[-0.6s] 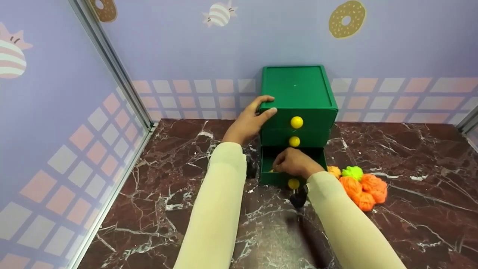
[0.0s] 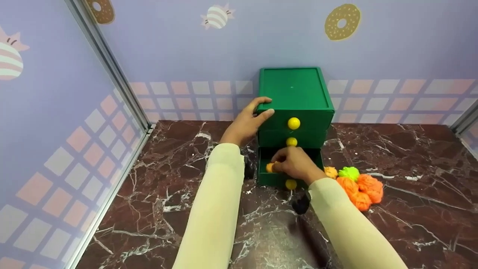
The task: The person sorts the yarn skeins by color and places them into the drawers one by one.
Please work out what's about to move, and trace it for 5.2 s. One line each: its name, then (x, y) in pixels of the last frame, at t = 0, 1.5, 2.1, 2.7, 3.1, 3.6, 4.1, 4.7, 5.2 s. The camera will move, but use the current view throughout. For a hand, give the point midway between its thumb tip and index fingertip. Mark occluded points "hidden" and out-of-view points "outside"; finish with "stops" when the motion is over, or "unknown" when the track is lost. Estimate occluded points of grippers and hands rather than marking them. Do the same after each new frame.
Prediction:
small yellow-orange yarn ball: (271, 167) (293, 161) (312, 161) (332, 176) (338, 188) (343, 203) (342, 209) (343, 211) (351, 216)
right hand: (269, 162) (291, 156) (309, 157) (331, 172) (335, 186) (339, 200) (339, 207) (338, 206) (334, 198)

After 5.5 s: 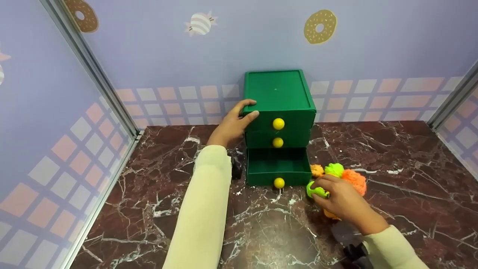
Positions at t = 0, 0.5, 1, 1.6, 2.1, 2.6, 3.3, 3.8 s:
green plastic drawer with yellow knob: (279, 170) (279, 170) (279, 170) (278, 170) (277, 167) (277, 161) (277, 156) (276, 154)
right hand: (309, 190) (289, 187) (276, 183) (272, 183) (272, 178) (272, 168) (272, 158) (271, 157)

